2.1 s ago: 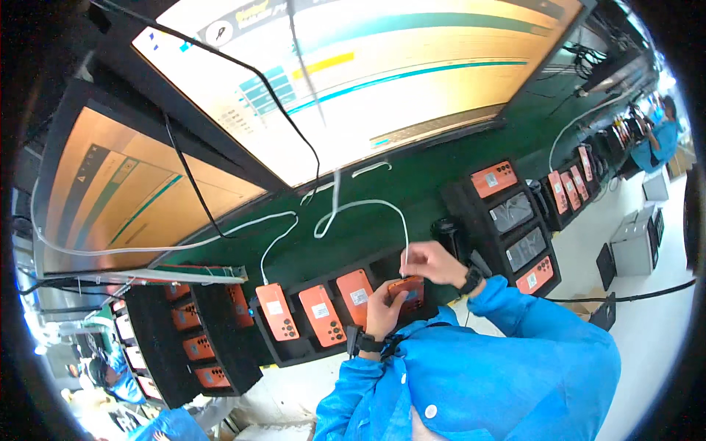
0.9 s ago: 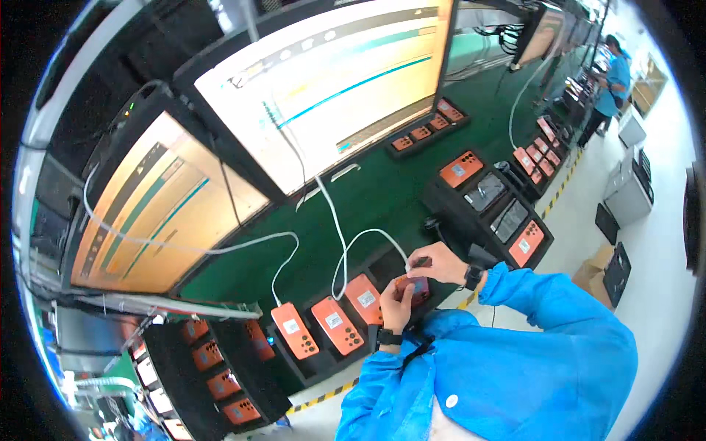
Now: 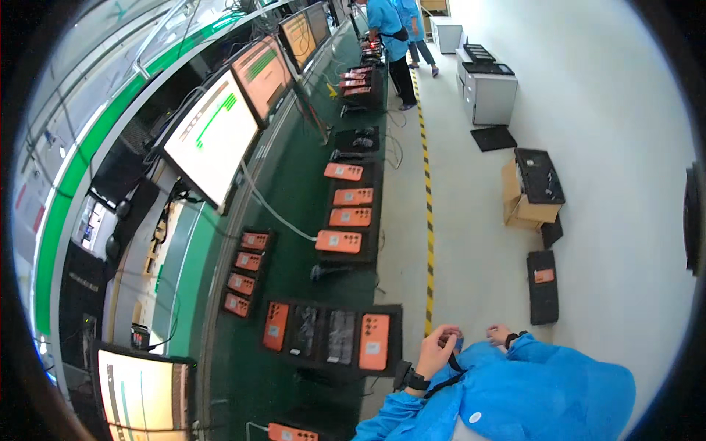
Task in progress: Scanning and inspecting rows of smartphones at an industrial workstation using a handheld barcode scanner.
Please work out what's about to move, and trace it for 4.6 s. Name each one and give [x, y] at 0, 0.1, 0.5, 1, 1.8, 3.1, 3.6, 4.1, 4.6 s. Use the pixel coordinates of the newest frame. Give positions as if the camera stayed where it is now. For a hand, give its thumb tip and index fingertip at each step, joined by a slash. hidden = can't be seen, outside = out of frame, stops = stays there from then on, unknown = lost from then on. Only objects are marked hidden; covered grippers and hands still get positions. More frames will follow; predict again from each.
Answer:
black barcode scanner: [329, 271] [329, 271] [329, 271] [329, 271] [329, 271] [356, 237] [319, 276] stops
white USB cable: [265, 204] [265, 204] [265, 204] [265, 204] [275, 177] [264, 212] [270, 184] [253, 182] [262, 178]
left hand: [453, 335]/[454, 327] [468, 316]/[470, 308] [392, 231]/[382, 227] [352, 248]/[337, 258] [363, 251]/[352, 258] [370, 238]/[373, 245] [333, 245]/[317, 254] [358, 212]/[352, 214] [337, 220]/[327, 226]
right hand: [486, 332]/[485, 332] [487, 312]/[486, 312] [503, 285]/[501, 287] [413, 192]/[411, 189] [344, 206]/[350, 213] [344, 221]/[347, 228] [358, 221]/[352, 216] [345, 203]/[345, 206] [336, 184]/[331, 180]

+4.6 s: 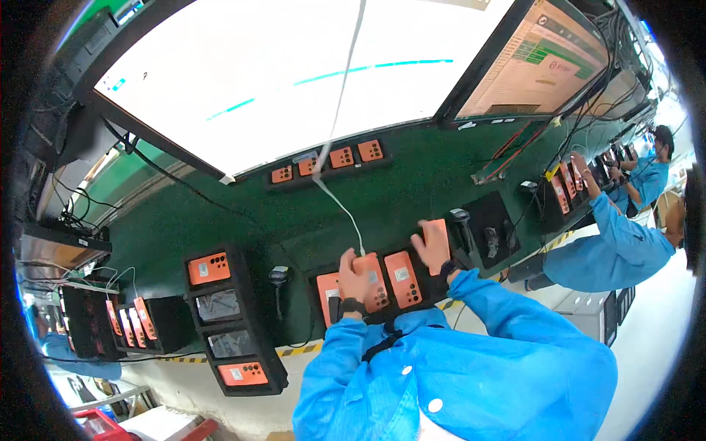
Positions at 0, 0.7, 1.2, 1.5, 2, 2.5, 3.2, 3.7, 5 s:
orange smartphone: [403, 278] [403, 278] [403, 278] [403, 278] [404, 274] [410, 273] [412, 288] [402, 261] [391, 276]
orange smartphone: [437, 240] [439, 268] stops
black barcode scanner: [463, 226] [461, 221] [461, 238] [432, 284] [470, 243] [465, 227] [466, 235] [466, 235] hidden
left hand: [366, 264]/[355, 253] [345, 317]/[342, 315] [357, 316]/[355, 313] [375, 297]/[375, 294] [414, 289]/[405, 278] [408, 270]/[398, 259] [415, 286]/[413, 278] [367, 326]/[362, 321] [264, 439]/[265, 437]
right hand: [416, 237]/[421, 225] [449, 229]/[452, 228] [457, 254]/[466, 245] [432, 301]/[439, 286] [464, 260]/[467, 251] [465, 223]/[459, 221] [424, 279]/[423, 272] [400, 236]/[404, 215] outside/[225, 438]

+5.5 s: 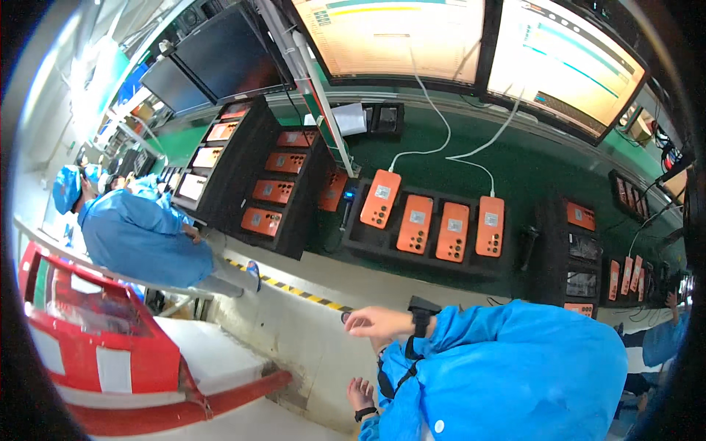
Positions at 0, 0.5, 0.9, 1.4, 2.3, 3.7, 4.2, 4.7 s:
stack of printed papers: [345, 119] [345, 119] [356, 142] [387, 117] [337, 358] outside outside hidden
left hand: [353, 382]/[351, 378] [311, 320]/[313, 318] [334, 354]/[337, 356] [324, 329]/[326, 328] [347, 390]/[340, 383] [422, 426]/[423, 424] [369, 425]/[368, 423] [348, 305]/[346, 299]
right hand: [352, 334]/[348, 329] [370, 147]/[372, 150] [378, 136]/[379, 136] [409, 118]/[415, 123] [346, 346]/[349, 356] [388, 390]/[390, 385] [418, 367]/[421, 365] [418, 310]/[422, 305]

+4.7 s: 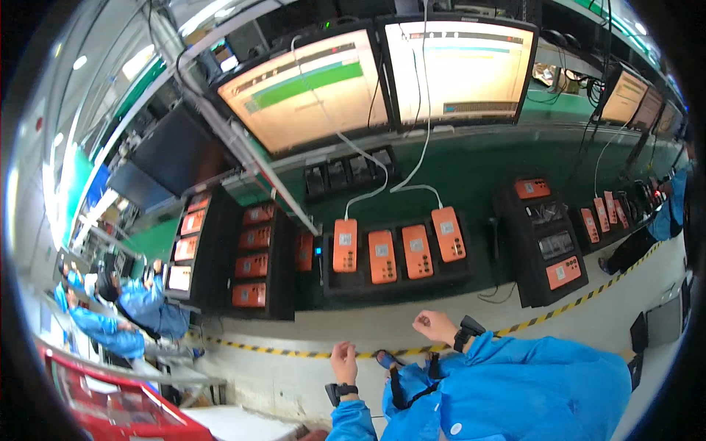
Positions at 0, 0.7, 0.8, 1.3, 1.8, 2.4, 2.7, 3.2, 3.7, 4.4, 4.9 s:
orange smartphone: [345, 245] [349, 249] [344, 244] [343, 249] [345, 263] [344, 256] stops
blue and black barcode scanner: [319, 259] [319, 259] [319, 259] [319, 259] [319, 259] [312, 259] [314, 264] [364, 277] [368, 267] [371, 267] [340, 267]
white USB cable: [377, 164] [362, 148] [361, 145] [364, 159] [361, 150] [351, 152] [342, 160] [350, 154] [352, 151] stops
left hand: [351, 347]/[348, 343] [351, 241]/[344, 235] [352, 244]/[345, 237] [349, 257]/[343, 246] [344, 263]/[337, 252] [324, 269]/[321, 265] [328, 275]/[327, 271] [374, 292]/[370, 289] [375, 284]/[373, 281] [378, 284]/[376, 284] [347, 287]/[343, 281]
right hand: [415, 329]/[418, 324] [354, 224]/[357, 226] [351, 225]/[353, 231] [354, 236]/[355, 250] [374, 235]/[371, 248] [395, 243]/[390, 253] [400, 249]/[396, 260] [389, 240]/[391, 250] [386, 230]/[383, 242] [387, 234]/[386, 249] [383, 233]/[388, 249]

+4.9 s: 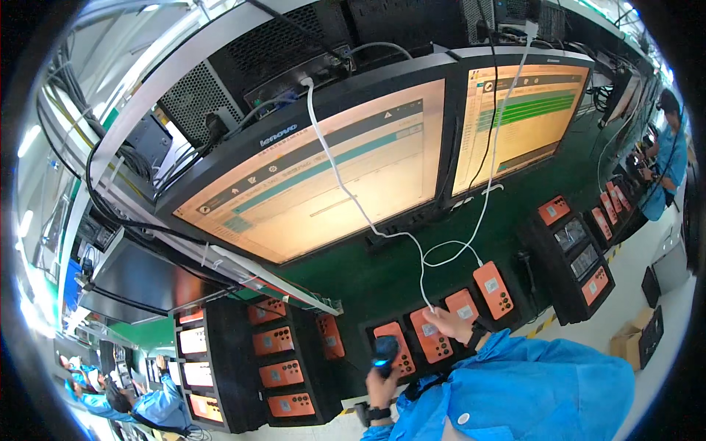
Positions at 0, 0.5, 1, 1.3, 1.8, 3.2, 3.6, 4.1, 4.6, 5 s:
orange smartphone: [431, 334] [431, 334] [431, 338] [432, 343] [422, 335] [412, 321] [410, 323] [413, 315] [418, 322] [418, 322]
black barcode scanner: [526, 267] [526, 267] [526, 267] [526, 267] [526, 267] [516, 273] [502, 299] [486, 321] [515, 269] [511, 278]
blue and black barcode scanner: [384, 355] [352, 349] stops
white USB cable: [426, 260] [426, 260] [426, 260] [426, 260] [426, 260] [495, 228] [447, 274] [437, 289] [465, 280] [472, 243]
left hand: [397, 371]/[390, 365] [359, 355]/[346, 351] [433, 340]/[432, 333] [432, 347]/[431, 341] [416, 328]/[406, 317] [429, 331]/[421, 320] [430, 334]/[422, 321] [436, 331]/[432, 320] [465, 329]/[450, 317] [451, 323]/[436, 315]
right hand: [425, 310]/[431, 323] [422, 330]/[432, 322] [433, 322]/[430, 322] [433, 334]/[431, 330] [444, 326]/[449, 306] [517, 281]/[522, 269] [506, 315]/[507, 293] [488, 338]/[489, 315] [514, 288]/[518, 273] [512, 258]/[510, 267]

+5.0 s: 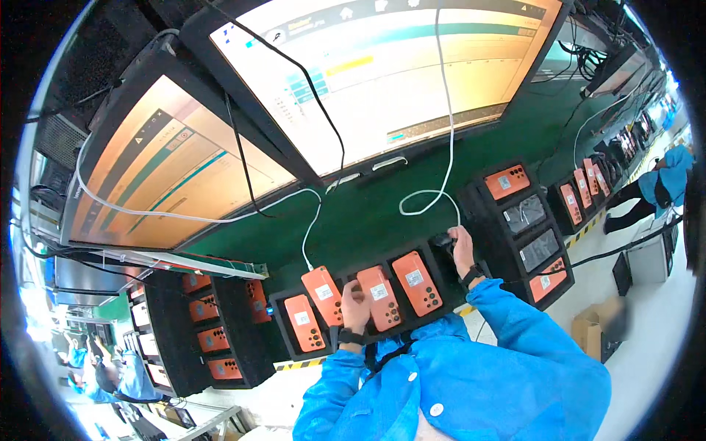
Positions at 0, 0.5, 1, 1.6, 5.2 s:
white USB cable: [403, 207] [324, 245] [308, 263] [297, 241] hidden
left hand: [371, 296]/[356, 285] [380, 301]/[375, 287] [382, 304]/[379, 292] [376, 289]/[370, 276] unknown
right hand: [451, 229]/[449, 238] [384, 281]/[380, 279] [380, 292]/[378, 287] [465, 337]/[465, 334] unknown

